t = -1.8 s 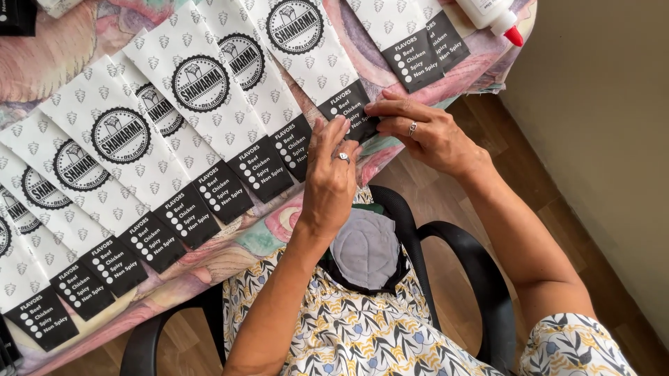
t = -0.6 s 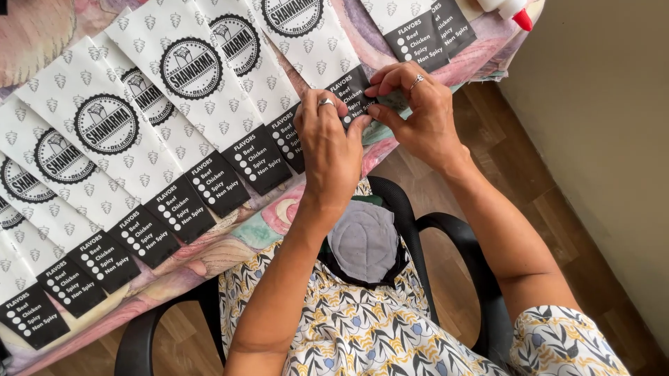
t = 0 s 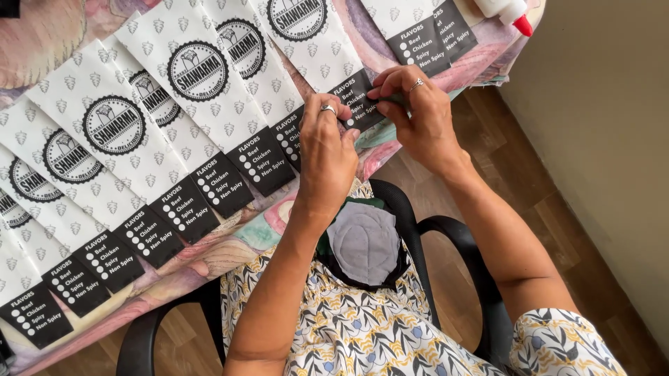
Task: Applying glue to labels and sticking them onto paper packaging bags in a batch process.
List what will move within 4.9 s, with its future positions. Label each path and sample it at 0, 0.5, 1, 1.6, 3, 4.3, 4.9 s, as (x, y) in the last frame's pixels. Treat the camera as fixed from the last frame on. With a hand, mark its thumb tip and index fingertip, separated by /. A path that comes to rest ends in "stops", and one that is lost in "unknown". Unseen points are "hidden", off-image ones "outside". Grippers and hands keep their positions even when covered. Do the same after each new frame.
white and black shawarma paper bag: (316, 44) (311, 45) (340, 27) (356, 35) stops
white and black shawarma paper bag: (262, 76) (262, 76) (261, 79) (280, 73) (287, 69) (283, 66) (280, 69)
white and black shawarma paper bag: (216, 98) (216, 98) (216, 98) (236, 97) stops
left hand: (357, 130)/(349, 122) (347, 132)/(356, 119) (341, 166)/(318, 132) (348, 163)/(338, 143) (332, 150)/(320, 147) (345, 144)/(327, 148) (330, 152)/(329, 148)
right hand: (384, 102)/(388, 98) (394, 100)/(387, 97) (388, 96)/(377, 75) (347, 147)/(340, 135) (330, 142)/(354, 119) (343, 128)/(355, 121) (363, 111)/(359, 120)

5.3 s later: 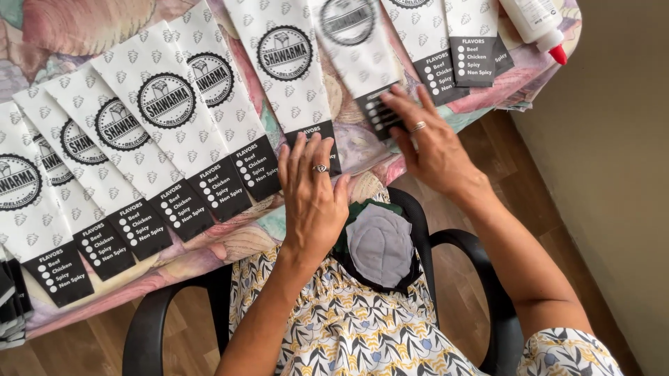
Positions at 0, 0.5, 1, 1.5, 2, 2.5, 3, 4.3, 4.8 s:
white and black shawarma paper bag: (359, 49) (398, 37) (398, 37) (398, 37) (398, 37) (398, 37) (398, 37) hidden hidden
white and black shawarma paper bag: (293, 84) (318, 66) (317, 67) (316, 68) (316, 66) (316, 68) (318, 67) (378, 37) (385, 48)
white and black shawarma paper bag: (226, 108) (226, 108) (226, 108) (226, 108) (226, 108) (226, 108) (226, 108) (299, 76) (297, 77)
left hand: (347, 175)/(331, 139) (350, 168)/(343, 138) (355, 164)/(351, 160) (346, 152)/(342, 159) (341, 158)/(333, 149) (353, 152)/(334, 140) (343, 153)/(334, 139) (383, 166)/(353, 121) (338, 176)/(331, 162)
right hand: (391, 126)/(384, 99) (365, 161)/(359, 145) (375, 151)/(371, 150) (367, 142)/(374, 144) (362, 139)/(374, 132) (364, 139)/(373, 131) (364, 137)/(374, 132) (419, 103)/(396, 86) (349, 164)/(347, 153)

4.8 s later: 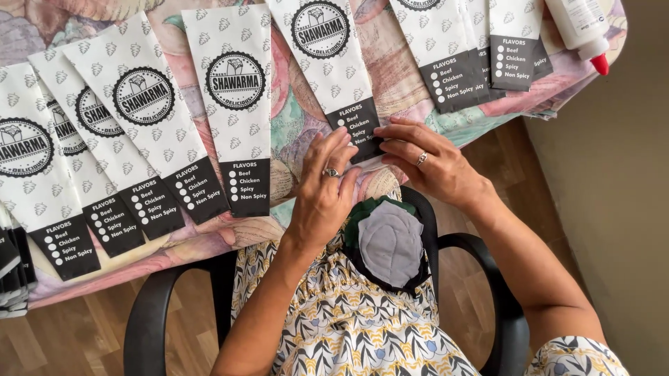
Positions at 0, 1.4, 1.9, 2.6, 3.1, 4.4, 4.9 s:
white and black shawarma paper bag: (331, 61) (334, 61) (334, 58) (334, 57) (333, 62) (411, 37) (411, 37)
white and black shawarma paper bag: (238, 111) (238, 111) (238, 111) (238, 111) (238, 111) (318, 68) (316, 63)
left hand: (362, 168)/(356, 153) (352, 157)/(345, 147) (357, 153)/(350, 137) (366, 153)/(352, 136) (351, 157)/(351, 126) (351, 179)/(345, 151) (354, 169)/(349, 169)
right hand: (378, 157)/(378, 145) (379, 138)/(392, 127) (380, 138)/(389, 128) (382, 135)/(389, 126) (385, 134)/(387, 127) (364, 169)/(363, 156) (372, 155)/(373, 153)

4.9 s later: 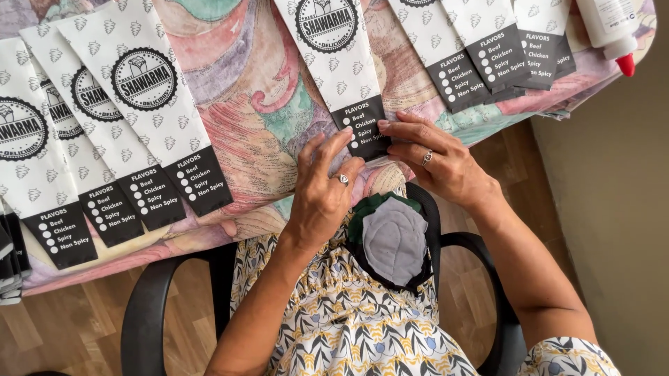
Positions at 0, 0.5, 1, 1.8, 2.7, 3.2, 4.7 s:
white and black shawarma paper bag: (338, 54) (337, 54) (337, 54) (339, 54) (330, 59) (371, 40) (434, 32)
white and black shawarma paper bag: (161, 108) (161, 108) (161, 108) (161, 108) (161, 108) (161, 110) (317, 63)
left hand: (363, 166)/(358, 165) (360, 152)/(352, 160) (357, 157)/(345, 149) (360, 154)/(346, 147) (355, 155)/(358, 147) (266, 151)/(232, 131) (345, 173)/(343, 171)
right hand: (384, 153)/(385, 151) (381, 142)/(390, 145) (380, 141)/(389, 132) (380, 137)/(393, 126) (387, 138)/(388, 128) (406, 124)/(392, 113) (368, 161)/(367, 159)

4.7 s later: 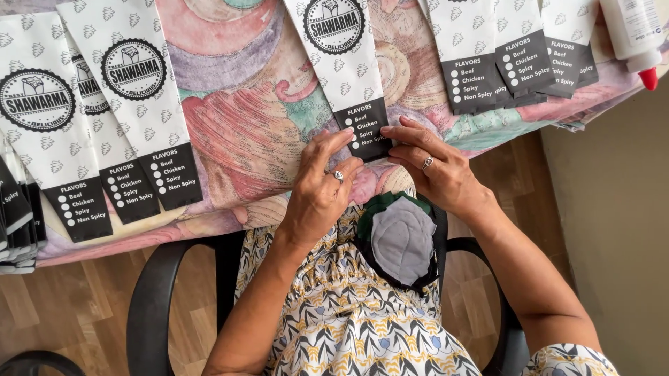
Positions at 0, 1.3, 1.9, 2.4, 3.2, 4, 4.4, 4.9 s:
white and black shawarma paper bag: (342, 56) (343, 56) (341, 54) (339, 57) (413, 34) (465, 36) stops
white and black shawarma paper bag: (145, 99) (145, 99) (145, 99) (145, 99) (147, 104) (352, 55) stops
left hand: (362, 166)/(359, 164) (375, 151)/(349, 135) (369, 152)/(350, 139) (357, 156)/(350, 140) (240, 140)/(171, 120) (365, 171)/(361, 136) (364, 171)/(364, 165) (361, 156)/(355, 163)
right hand: (387, 155)/(386, 153) (383, 137)/(393, 137) (385, 137)/(395, 136) (371, 145)/(393, 134) (439, 122)/(426, 94) (375, 165)/(377, 150) (388, 158)/(388, 155) (385, 146)/(392, 150)

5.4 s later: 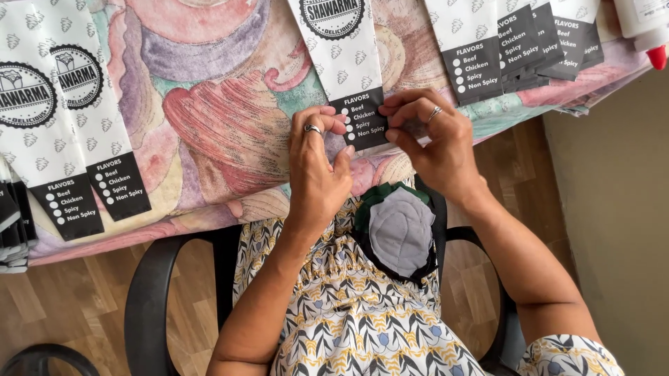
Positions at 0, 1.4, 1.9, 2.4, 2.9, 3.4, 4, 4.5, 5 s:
white and black shawarma paper bag: (342, 44) (337, 43) (367, 28) (423, 9) (427, 27) stops
white and black shawarma paper bag: (90, 112) (90, 112) (87, 110) (282, 50) (302, 46) (316, 47) stops
left hand: (349, 149)/(342, 138) (354, 149)/(342, 129) (183, 133)/(117, 118) (386, 128)/(335, 76) (331, 169)/(326, 141) (337, 166)/(336, 156) (336, 150)/(330, 159) (326, 150)/(321, 140) (336, 143)/(318, 126)
right hand: (380, 130)/(391, 126) (384, 131)/(387, 122) (401, 122)/(386, 99) (456, 103)/(432, 75) (348, 157)/(343, 141) (361, 153)/(361, 150) (356, 139)/(367, 143) (352, 134)/(362, 124) (361, 136)/(366, 125)

